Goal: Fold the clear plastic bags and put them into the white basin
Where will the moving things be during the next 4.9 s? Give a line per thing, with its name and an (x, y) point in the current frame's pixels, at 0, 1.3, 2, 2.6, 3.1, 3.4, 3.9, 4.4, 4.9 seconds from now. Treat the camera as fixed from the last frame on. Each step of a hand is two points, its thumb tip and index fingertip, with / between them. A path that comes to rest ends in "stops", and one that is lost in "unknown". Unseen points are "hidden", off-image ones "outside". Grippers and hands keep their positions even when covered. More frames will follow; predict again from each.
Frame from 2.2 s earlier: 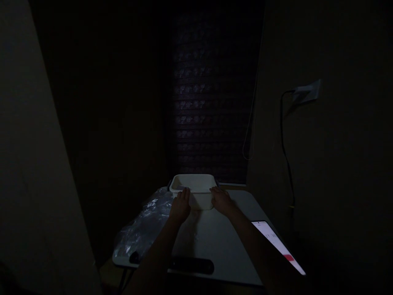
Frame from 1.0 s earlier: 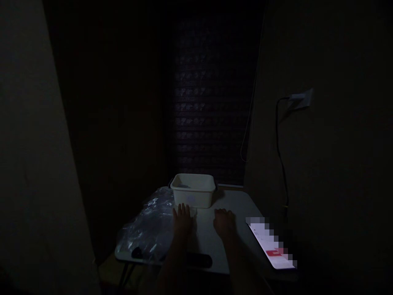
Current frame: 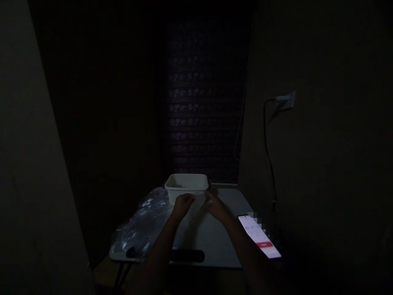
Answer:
clear plastic bag: (198, 208) (206, 213) (208, 206) (199, 218) (208, 222) (207, 218) (208, 215) (211, 221) (207, 221)
left hand: (193, 198)/(196, 200) (196, 201)/(193, 204) (191, 197)/(191, 198) (199, 198)/(199, 201) (200, 213)/(200, 215) (194, 204)/(193, 205) unknown
right hand: (206, 206)/(204, 194) (215, 201)/(213, 202) (220, 194)/(220, 197) (210, 211)/(205, 198) (212, 207)/(212, 209) (214, 205)/(216, 207) (217, 201)/(218, 203) (219, 202)/(220, 205) (215, 204)/(216, 204)

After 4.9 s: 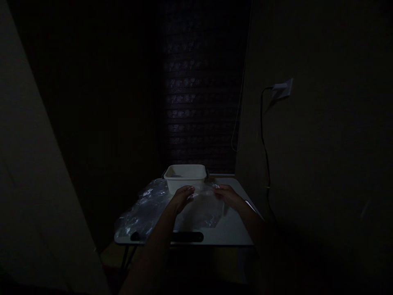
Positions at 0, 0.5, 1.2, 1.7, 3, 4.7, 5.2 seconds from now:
clear plastic bag: (206, 206) (212, 198) (218, 184) (213, 214) (212, 213) (203, 212) (204, 211)
left hand: (195, 189)/(193, 190) (199, 201)/(198, 202) (197, 188)/(198, 188) (199, 202)/(200, 206) (223, 231)/(216, 223) (224, 241)/(219, 224) (224, 239)/(216, 225)
right hand: (213, 191)/(214, 191) (220, 183)/(221, 185) (231, 177)/(227, 176) (230, 227)/(224, 229) (230, 212)/(223, 209) (213, 206)/(213, 202) unknown

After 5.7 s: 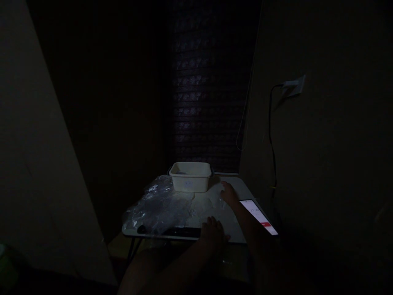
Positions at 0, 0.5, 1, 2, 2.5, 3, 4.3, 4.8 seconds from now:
clear plastic bag: (210, 208) (218, 208) (222, 208) (222, 209) (219, 208) (225, 210) stops
left hand: (229, 236)/(220, 222) (227, 229)/(218, 215) (247, 246)/(239, 224) (246, 252)/(246, 244) (231, 225)/(228, 225) (227, 219)/(227, 218) (218, 210)/(218, 210) (219, 212)/(221, 210)
right hand: (223, 192)/(219, 184) (238, 205)/(233, 205) unknown

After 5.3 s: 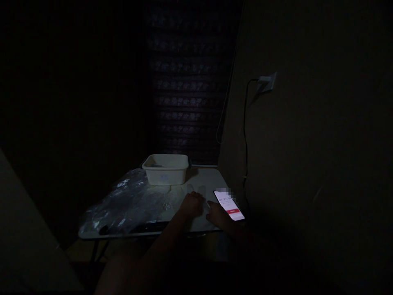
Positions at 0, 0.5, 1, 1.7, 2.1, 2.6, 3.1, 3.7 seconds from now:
right hand: (209, 217)/(206, 209) (212, 224)/(210, 221) (207, 230)/(208, 229) (212, 215)/(202, 208) (212, 216)/(200, 209) (213, 219)/(202, 218) (217, 226)/(209, 228) (214, 217)/(203, 209)

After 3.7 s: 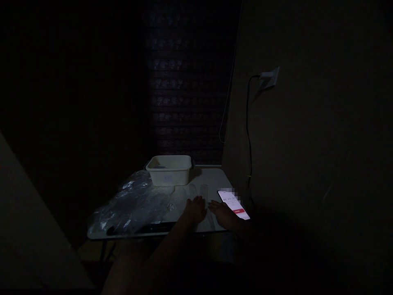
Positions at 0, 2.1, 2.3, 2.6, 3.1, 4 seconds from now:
left hand: (206, 210)/(205, 201) (177, 197)/(177, 197) (177, 199)/(179, 197) (179, 199)/(179, 196) (179, 186)/(178, 183) (186, 205)/(185, 198)

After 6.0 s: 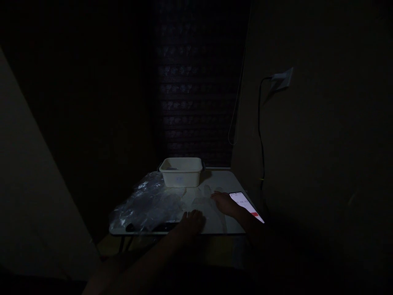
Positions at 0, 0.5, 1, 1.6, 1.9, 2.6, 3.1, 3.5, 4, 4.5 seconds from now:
clear plastic bag: (208, 206) (210, 206) (209, 200) (209, 201) (209, 205) (210, 208) (212, 210) stops
left hand: (202, 238)/(206, 221) (201, 215)/(199, 218) (201, 205)/(199, 197) (195, 205)/(195, 208) (195, 207)/(194, 211) (196, 208)/(195, 215) (197, 208)/(197, 214) (200, 208)/(199, 215) (200, 209)/(199, 212) (201, 207)/(199, 212)
right hand: (218, 203)/(210, 201) (232, 222)/(219, 208) (220, 204)/(219, 206) (221, 209)/(221, 207) (221, 212)/(222, 209) (224, 211)/(223, 211) unknown

